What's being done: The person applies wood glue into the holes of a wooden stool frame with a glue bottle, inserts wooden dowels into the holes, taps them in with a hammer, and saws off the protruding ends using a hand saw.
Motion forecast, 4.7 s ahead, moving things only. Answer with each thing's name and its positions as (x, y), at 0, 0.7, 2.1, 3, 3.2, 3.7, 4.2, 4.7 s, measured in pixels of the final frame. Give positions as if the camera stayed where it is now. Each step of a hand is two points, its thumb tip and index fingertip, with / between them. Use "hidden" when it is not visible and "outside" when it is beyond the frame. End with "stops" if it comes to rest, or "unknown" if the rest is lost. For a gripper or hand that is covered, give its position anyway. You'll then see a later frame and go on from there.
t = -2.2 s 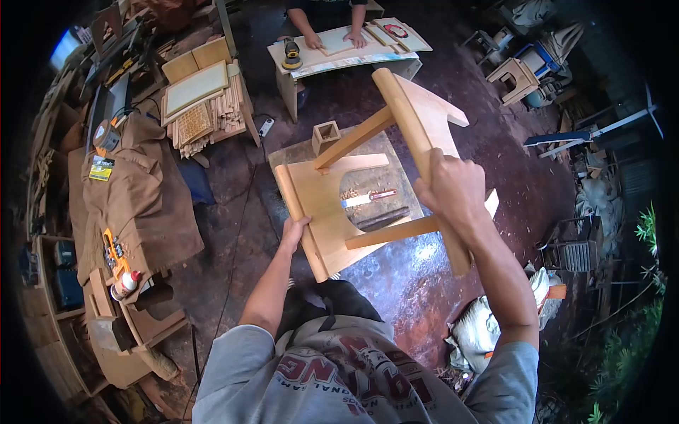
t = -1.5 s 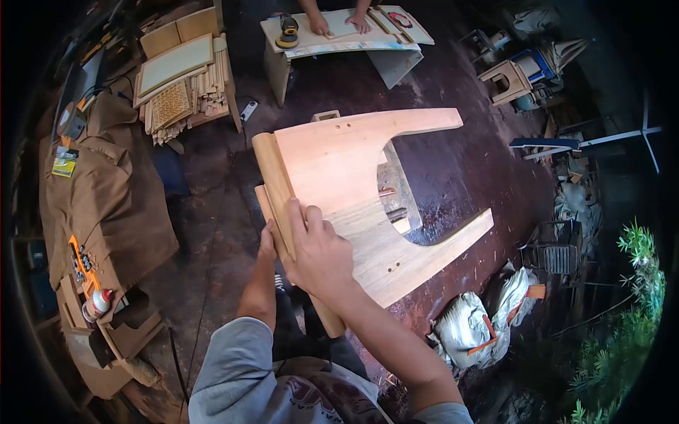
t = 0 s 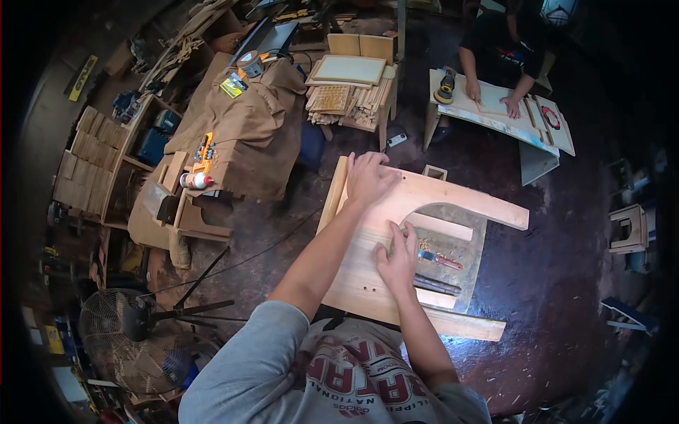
wooden stool frame: (390, 238) (369, 230) (392, 240) stops
wood glue bottle with red nozzle: (194, 180) (194, 180) (360, 172) (473, 122) (470, 133) (439, 165) (439, 180) (438, 180)
left hand: (386, 162)/(384, 158) (283, 183)/(286, 176) (312, 166)/(326, 132) (361, 186)/(359, 164) stops
right hand: (383, 245)/(392, 222) (380, 168)/(384, 168) (312, 186)/(338, 156) (494, 124)/(497, 111) (478, 124)/(481, 118) (426, 165)/(446, 152) (420, 187)/(444, 162) (419, 185)/(441, 167)

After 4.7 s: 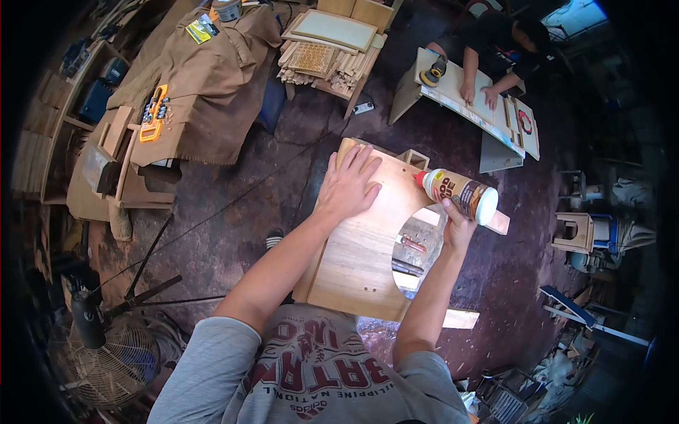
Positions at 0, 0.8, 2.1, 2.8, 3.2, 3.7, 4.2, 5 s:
wood glue bottle with red nozzle: (459, 193) (481, 167) (462, 176) (428, 313) (413, 327) stops
right hand: (444, 197)/(465, 180) (470, 168)/(485, 152) (450, 180)/(465, 165) (418, 326)/(438, 302) (401, 331)/(428, 317) (399, 324)/(420, 312) (391, 332)/(417, 316) (393, 328)/(420, 311)

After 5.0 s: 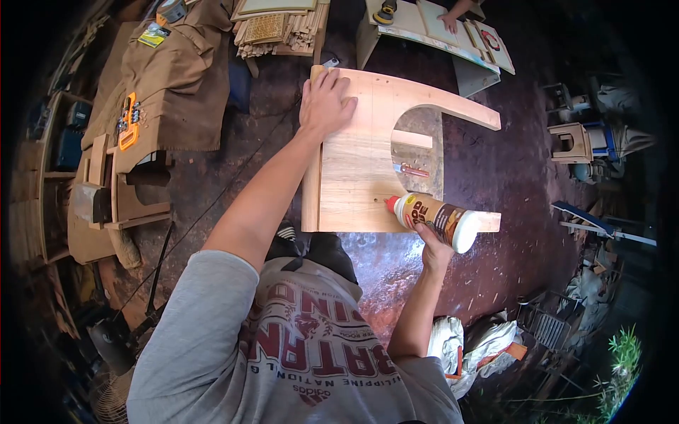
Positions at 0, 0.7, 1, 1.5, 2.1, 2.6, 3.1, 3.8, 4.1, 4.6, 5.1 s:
wood glue bottle with red nozzle: (433, 219) (438, 220) (435, 227) (429, 235) (457, 233) (427, 229) (411, 240) (357, 151) (174, 142) (126, 153) (116, 153)
left hand: (353, 98)/(346, 77) (354, 98)/(348, 78) (354, 97)/(348, 77) (356, 98)/(349, 77) (354, 98)/(348, 78) (354, 98)/(348, 78) (356, 98)/(349, 77) (322, 140)/(333, 144) (161, 141)/(175, 136) (118, 145)/(121, 162) (108, 140)/(105, 140)
right hand: (415, 223)/(438, 200) (424, 228)/(451, 204) (420, 236)/(451, 208) (407, 240)/(439, 224) (440, 240)/(464, 216) (408, 237)/(431, 215) (396, 236)/(413, 224) (357, 155)/(359, 137) (202, 138)/(212, 119) (255, 143)/(269, 130) (162, 129)/(165, 129)

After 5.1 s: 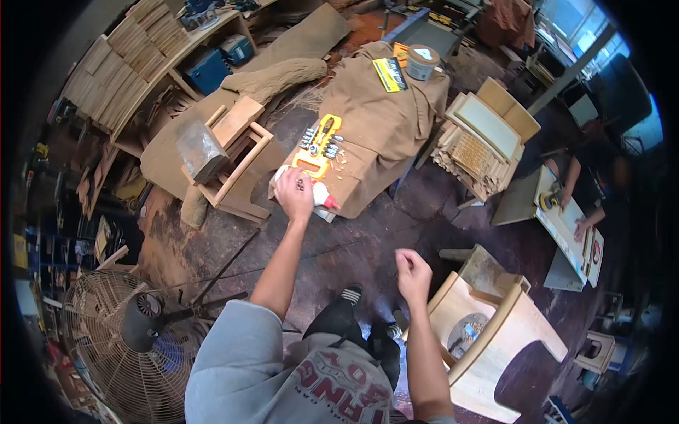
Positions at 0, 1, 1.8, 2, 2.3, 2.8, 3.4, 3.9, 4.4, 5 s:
handful of small wooden dowels: (341, 161) hidden (321, 160) (334, 175) (402, 241) (474, 346) (395, 376) (394, 376) (452, 373) (445, 370)
small wooden dowel: hidden hidden hidden (346, 152) (416, 237) (533, 374) (548, 330) stops
left hand: (308, 172)/(303, 166) (333, 161)/(331, 160) (316, 141)/(322, 142) (319, 153)/(326, 154) (402, 223)/(412, 224) (496, 347)/(497, 359) (413, 383)/(417, 386) (410, 384)/(414, 387) (473, 381)/(473, 385) (464, 376)/(464, 380)
right hand: (400, 253)/(399, 251) (343, 146)/(341, 141) (344, 144)/(344, 143) (348, 147)/(348, 145) (417, 236)/(414, 230) (533, 372)/(534, 367) (549, 326)/(550, 322) stops

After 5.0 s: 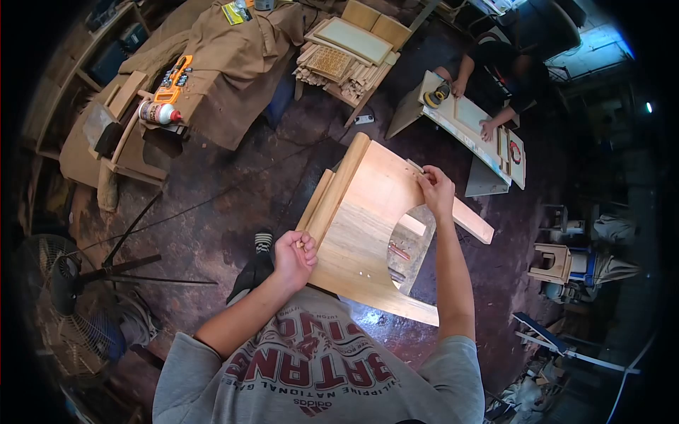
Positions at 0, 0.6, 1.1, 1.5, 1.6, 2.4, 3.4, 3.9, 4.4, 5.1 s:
handful of small wooden dowels: (299, 244) (298, 244) (301, 245) (298, 246) (298, 246) (300, 244) (306, 239) (351, 246) (354, 249) (307, 257)
small wooden dowel: hidden hidden hidden hidden hidden hidden hidden (360, 245) (426, 185) (414, 170)
left hand: (299, 230)/(302, 237) (300, 228)/(302, 236) (302, 231)/(305, 239) (300, 232)/(302, 239) (301, 231)/(302, 239) (303, 231)/(304, 239) (304, 226)/(309, 232) (351, 231)/(370, 226) (355, 238)/(367, 229) (306, 245)/(319, 238)
right hand: (424, 173)/(424, 168) (414, 170)/(414, 171) (414, 174)/(415, 174) (416, 172)/(419, 166) (416, 171)/(418, 166) (414, 167)/(416, 164) (411, 166)/(414, 159) (369, 247)/(371, 241) (426, 187)/(425, 183) (419, 171)/(421, 170)

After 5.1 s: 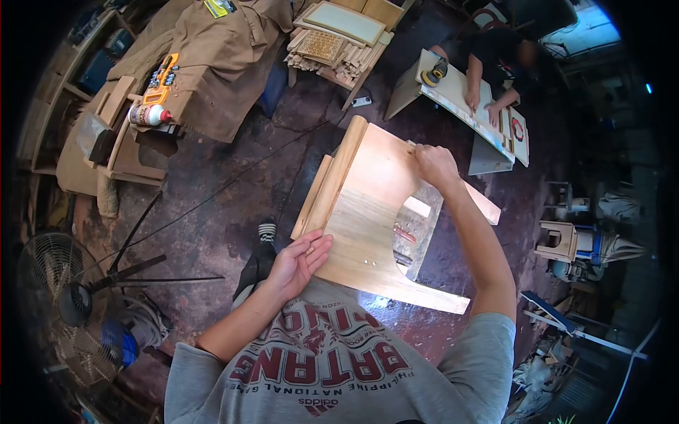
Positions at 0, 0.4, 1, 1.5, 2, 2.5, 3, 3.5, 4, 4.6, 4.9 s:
handful of small wooden dowels: (309, 250) (307, 250) (307, 250) (307, 250) (362, 262) hidden hidden hidden hidden hidden hidden
small wooden dowel: hidden hidden hidden hidden (371, 266) (389, 271) (392, 292) (377, 276) (374, 267) stops
left hand: (307, 237)/(320, 229) (305, 236)/(317, 228) (306, 235)/(319, 227) (304, 238)/(317, 230) (358, 242)/(380, 241) (392, 266)/(402, 250) (385, 282)/(382, 287) (345, 270)/(348, 281) (250, 237)/(253, 244) (256, 239)/(259, 245) (262, 242)/(265, 248)
right hand: (421, 153)/(423, 152) (419, 152)/(419, 149) (418, 152)/(419, 150) (417, 154)/(419, 150) (382, 266)/(380, 258) (390, 276)/(396, 266) (395, 294)/(396, 284) (381, 280)/(382, 273) (381, 270)/(383, 266) (376, 268)/(377, 266) (375, 270)/(375, 268)

